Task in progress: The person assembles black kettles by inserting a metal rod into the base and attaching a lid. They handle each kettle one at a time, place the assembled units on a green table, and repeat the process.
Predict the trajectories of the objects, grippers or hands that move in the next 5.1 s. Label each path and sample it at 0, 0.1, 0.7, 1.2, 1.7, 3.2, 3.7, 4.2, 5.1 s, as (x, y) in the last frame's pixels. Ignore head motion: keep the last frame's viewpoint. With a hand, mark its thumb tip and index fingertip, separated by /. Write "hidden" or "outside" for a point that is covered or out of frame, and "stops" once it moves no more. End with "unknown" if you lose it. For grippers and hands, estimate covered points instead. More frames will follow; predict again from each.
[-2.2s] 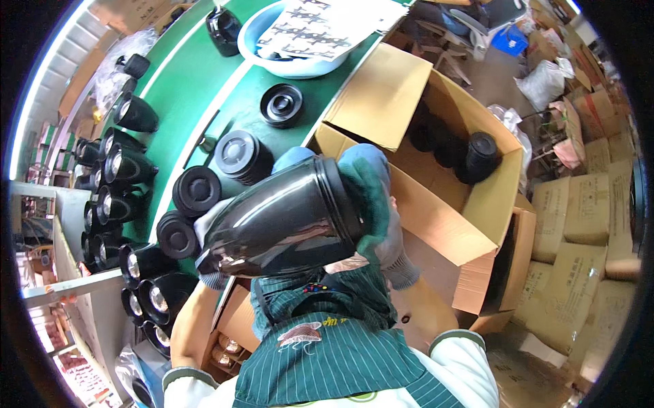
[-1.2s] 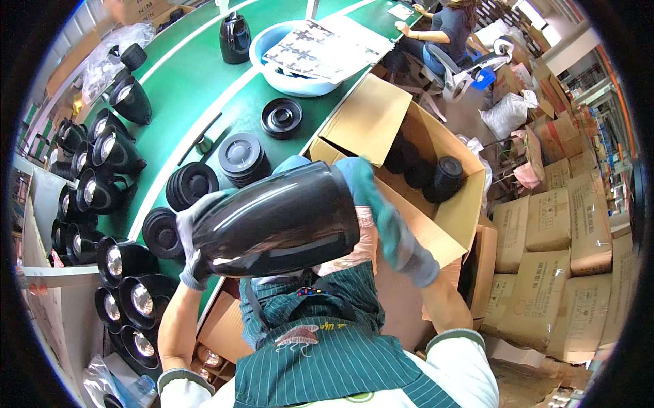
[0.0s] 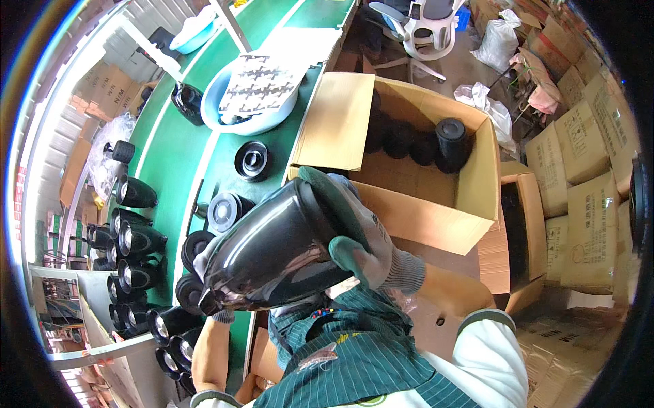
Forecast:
black kettle: (271, 250) (278, 245) (262, 269) (255, 275) (312, 253) (166, 166) stops
black kettle: (135, 193) (135, 193) (135, 193) (135, 193) (135, 193) (127, 186) (148, 235) (241, 262) (252, 268)
black round kettle base: (325, 214) (329, 204) (301, 272) (318, 245) hidden hidden hidden hidden hidden
black round kettle base: (252, 160) (252, 160) (252, 160) (252, 160) (252, 160) (252, 160) (252, 160) (252, 160) (224, 182)
left hand: (231, 254)/(231, 240) (228, 251)/(224, 234) (239, 256)/(247, 248) (205, 272)/(203, 254) (260, 304)/(240, 238) (131, 191)/(124, 182) (143, 270)/(135, 244) (244, 299)/(228, 276) (259, 279)/(249, 258)
right hand: (329, 240)/(317, 172) (334, 218)/(319, 173) (314, 337)/(288, 221) (317, 249)/(297, 209) (328, 217)/(312, 196) (263, 185)/(266, 175) (186, 251)/(150, 226) (251, 291)/(246, 261) (235, 177)/(242, 168)

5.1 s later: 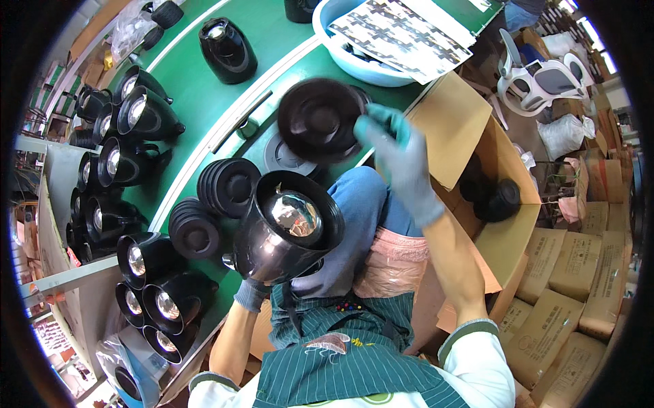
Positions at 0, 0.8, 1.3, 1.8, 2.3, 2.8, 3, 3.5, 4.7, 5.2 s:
black kettle: (284, 230) (341, 286) (337, 279) (315, 310) (303, 328) (318, 298) (314, 312) (355, 308) (346, 282) (375, 281)
black round kettle base: (321, 120) (380, 266) (383, 260) (381, 282) (381, 305) (410, 232) (394, 227) (408, 268) (399, 262) (402, 234)
left hand: (293, 249)/(287, 218) (308, 268)/(315, 237) (316, 287)/(320, 247) (329, 304)/(350, 269) (313, 323)/(339, 301) (283, 257)/(274, 224) (255, 254)/(245, 231) (264, 237)/(270, 217) (272, 229)/(278, 214) (284, 251)/(294, 234)
right hand: (361, 133)/(366, 123) (381, 315)/(402, 290) (380, 323)/(374, 259) (378, 345)/(370, 309) (375, 359)/(367, 338) (395, 276)/(414, 223) (400, 277)/(403, 222) (394, 321)/(414, 242) (387, 308)/(401, 244) (398, 229)/(391, 192)

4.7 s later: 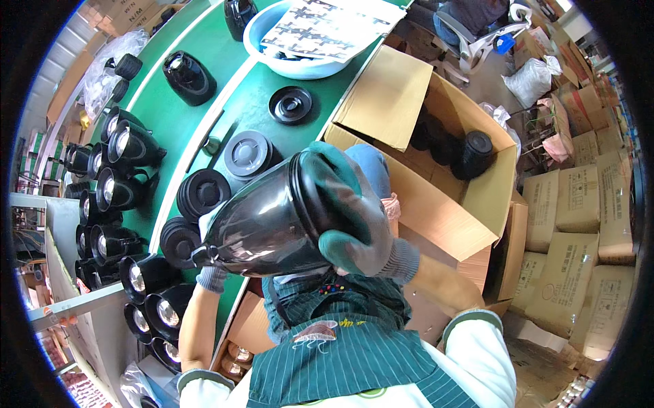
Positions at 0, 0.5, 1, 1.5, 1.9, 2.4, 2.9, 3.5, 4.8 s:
black kettle: (271, 224) (288, 215) (283, 217) (281, 238) (275, 229) (300, 232) (370, 235) (331, 251) (341, 254)
black round kettle base: (327, 204) (349, 192) hidden hidden hidden (371, 206) (377, 204) (328, 224) (350, 231)
metal T-handle wrench: (208, 143) (208, 143) (208, 143) (208, 143) (208, 143) (208, 143) (208, 143) (202, 115) (326, 223)
left hand: (238, 221)/(242, 209) (238, 225)/(241, 208) (228, 212)/(220, 186) (237, 229)/(234, 206) (226, 222)/(219, 199) (249, 220)/(245, 197) (294, 244)/(297, 212) (202, 129)/(199, 121) (361, 251)/(320, 198)
right hand: (319, 245)/(310, 180) (335, 185)/(325, 158) (361, 211)/(340, 157) (343, 201)/(332, 178) (348, 221)/(339, 177) (370, 236)/(358, 178) (392, 228)/(372, 175) (371, 200)/(336, 177) (296, 172)/(273, 176)

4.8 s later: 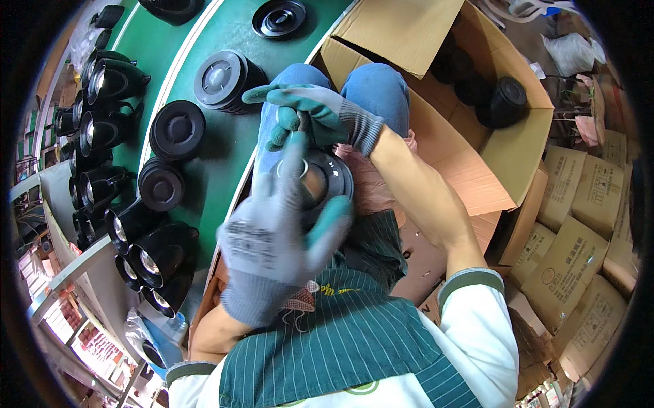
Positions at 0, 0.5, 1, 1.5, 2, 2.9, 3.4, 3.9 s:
black kettle: (319, 204) (319, 204) (319, 204) (319, 204) (319, 204) (154, 19) (144, 30) (153, 24)
black kettle: (114, 80) (114, 80) (114, 80) (114, 80) (114, 80) (114, 80) (114, 80) (103, 73)
black round kettle base: (329, 184) (329, 184) (297, 201) (293, 188) (305, 194) hidden hidden hidden
metal T-handle wrench: (305, 163) (306, 169) (307, 175) (323, 179) (290, 81) (213, 59) (187, 54) (187, 54)
left hand: (344, 210)/(288, 135) (355, 206)/(335, 132) (276, 124)/(300, 91) (347, 106)/(387, 91) (243, 58)/(233, 38) (167, 69)/(116, 35) (152, 33)/(131, 25) (108, 90)/(96, 79)
right hand: (271, 96)/(245, 102) (299, 103)/(269, 105) (382, 217)/(368, 229) (266, 290)/(286, 277) (327, 265)/(360, 156) outside (220, 7)/(197, 26) (206, 41)/(195, 59)

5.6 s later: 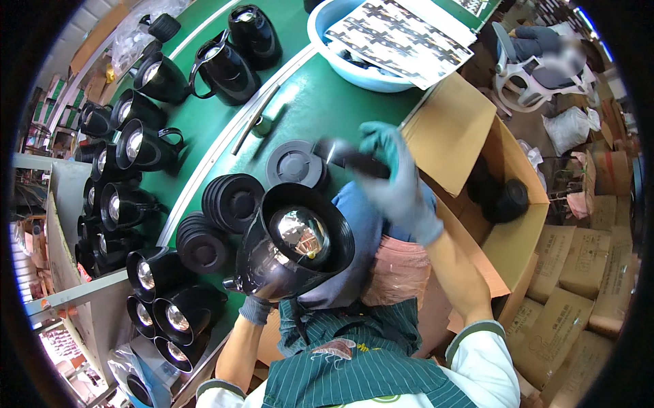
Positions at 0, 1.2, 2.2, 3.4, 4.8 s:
black kettle: (291, 245) (322, 292) (334, 278) (345, 278) (380, 299)
black round kettle base: (353, 159) (393, 302) (421, 293) (447, 307) (388, 272)
metal T-handle wrench: (257, 121) (257, 121) (257, 121) (257, 121) (339, 151)
left hand: (294, 263)/(292, 235) (334, 308)/(347, 276) (278, 256)/(281, 242) (283, 255)/(288, 237) (322, 181)/(321, 155)
right hand: (345, 176)/(362, 136) (400, 356)/(412, 309) (406, 329)/(402, 234) (438, 336)/(445, 246) (455, 251)/(424, 206)

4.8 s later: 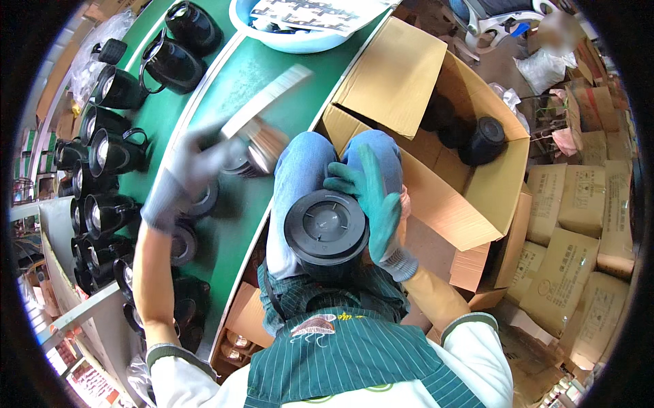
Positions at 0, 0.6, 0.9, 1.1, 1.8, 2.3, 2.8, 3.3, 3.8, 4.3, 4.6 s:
black kettle: (327, 257) (324, 282) (324, 282) (324, 282) (317, 277) (336, 127) (175, 85) (174, 77) (161, 57) stops
black kettle: (119, 89) (119, 89) (119, 89) (119, 89) (119, 89) (119, 89) (119, 89) (105, 93) (93, 75) (153, 185) (251, 236)
black round kettle base: (326, 225) (332, 257) (318, 266) (315, 264) (328, 245) hidden hidden hidden hidden hidden hidden
metal T-handle wrench: (255, 117) (325, 235) (307, 255) (311, 243) (287, 85) (282, 84) stops
left hand: (242, 150)/(241, 126) (300, 235)/(290, 199) (276, 207)/(299, 192) (331, 180)/(338, 177) (297, 92)/(276, 87) (264, 182)/(227, 111) (173, 113)/(147, 85) (120, 86)/(107, 80) (92, 96)/(86, 86) (130, 236)/(103, 199) (220, 272)/(194, 243)
right hand: (397, 188)/(361, 150) (361, 191)/(337, 183) (395, 259)/(364, 282) (337, 336)/(336, 321) (337, 292)/(340, 236) (410, 119)/(379, 95) (207, 71)/(192, 96) (193, 64)/(185, 76) (164, 75)/(176, 77) (200, 209)/(155, 167) (286, 273)/(286, 217)

